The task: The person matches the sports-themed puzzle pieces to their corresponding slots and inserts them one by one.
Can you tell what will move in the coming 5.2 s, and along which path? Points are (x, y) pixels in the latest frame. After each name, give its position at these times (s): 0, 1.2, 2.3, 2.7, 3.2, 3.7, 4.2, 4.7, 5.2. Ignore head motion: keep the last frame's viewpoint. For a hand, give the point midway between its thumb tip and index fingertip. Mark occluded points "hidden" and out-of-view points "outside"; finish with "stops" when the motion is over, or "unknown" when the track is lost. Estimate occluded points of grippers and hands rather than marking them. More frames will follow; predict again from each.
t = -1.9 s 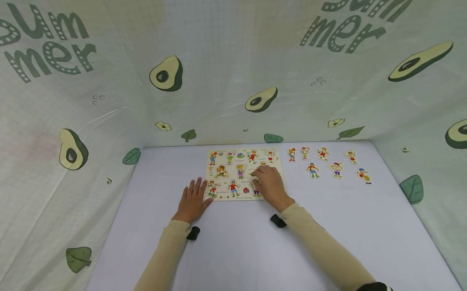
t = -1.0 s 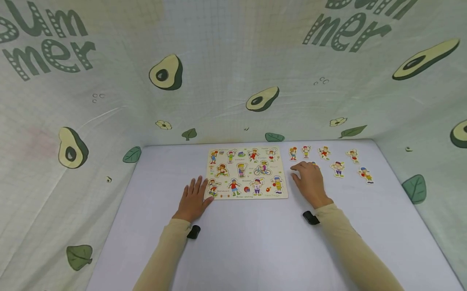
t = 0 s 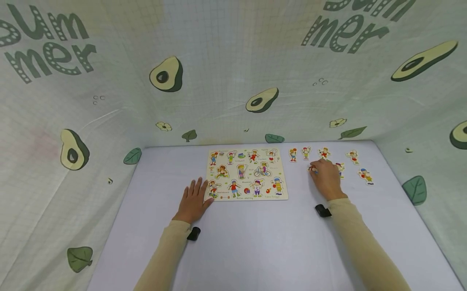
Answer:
puzzle piece of child in red shirt and blue pants: (314, 170) (311, 171) (275, 180) (260, 183) (248, 186) (238, 189) stops
right hand: (316, 169) (314, 171) (273, 179) (260, 183) (246, 187) (237, 190) (234, 190) (233, 189) (243, 186)

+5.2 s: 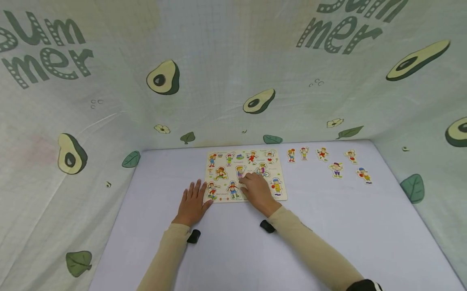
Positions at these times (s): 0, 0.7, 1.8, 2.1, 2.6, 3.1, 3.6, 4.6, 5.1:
puzzle piece of child in purple shorts: (336, 170) (336, 170) (336, 170) (336, 169) (337, 169) (336, 169) (335, 170) (293, 176) (276, 181)
right hand: (241, 187) (291, 179) (337, 172) (340, 171) (341, 172) (341, 171) (341, 170) (296, 178) (278, 183)

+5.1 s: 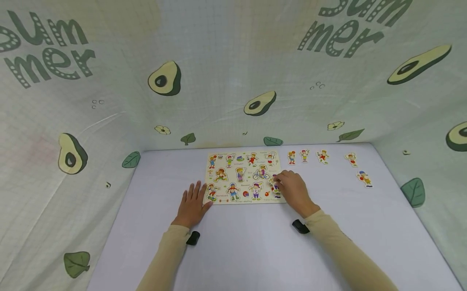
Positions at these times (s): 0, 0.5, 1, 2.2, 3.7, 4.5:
puzzle piece of child in purple shorts: (277, 184) (267, 186) (261, 189) (256, 190) stops
right hand: (278, 185) (267, 188) (261, 190) (255, 192) (302, 179) (359, 179)

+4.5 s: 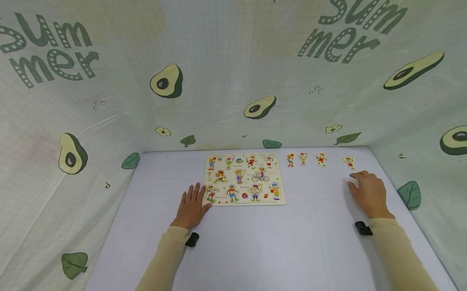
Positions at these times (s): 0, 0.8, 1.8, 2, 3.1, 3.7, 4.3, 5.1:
puzzle piece of child in yellow with blue cap and red ball: (361, 181) (361, 181) (358, 181) (352, 180) (303, 183) (285, 189) (277, 190) (277, 191)
right hand: (357, 181) (372, 181) (366, 182) (359, 181) (307, 184) (288, 189) (279, 191) (278, 191)

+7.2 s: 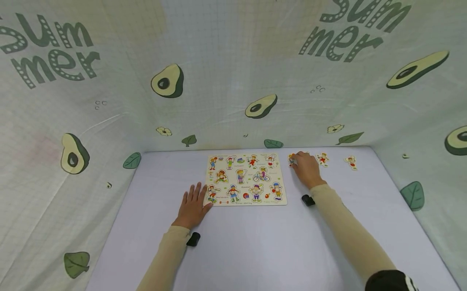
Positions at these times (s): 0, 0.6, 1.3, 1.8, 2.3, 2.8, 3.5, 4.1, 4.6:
puzzle piece of child with red paddle: (293, 160) (292, 159) (291, 161) (286, 161) (272, 162) (258, 165) (240, 163) (227, 163) (220, 161)
right hand: (296, 163) (295, 160) (295, 160) (288, 162) (273, 165) (258, 167) (239, 165) (225, 163) (218, 163)

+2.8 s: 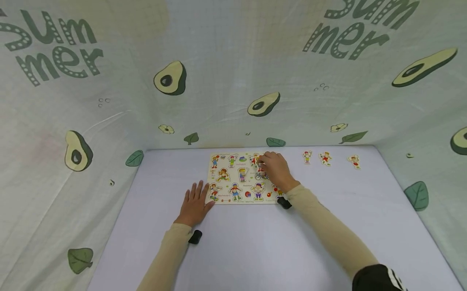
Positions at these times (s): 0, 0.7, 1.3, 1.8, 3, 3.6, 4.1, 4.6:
puzzle piece of child with red paddle: (260, 163) (242, 162) (229, 161) (222, 160) (215, 160) stops
right hand: (261, 166) (241, 163) (227, 162) (221, 161) (216, 160) (214, 160) (217, 160) (234, 155)

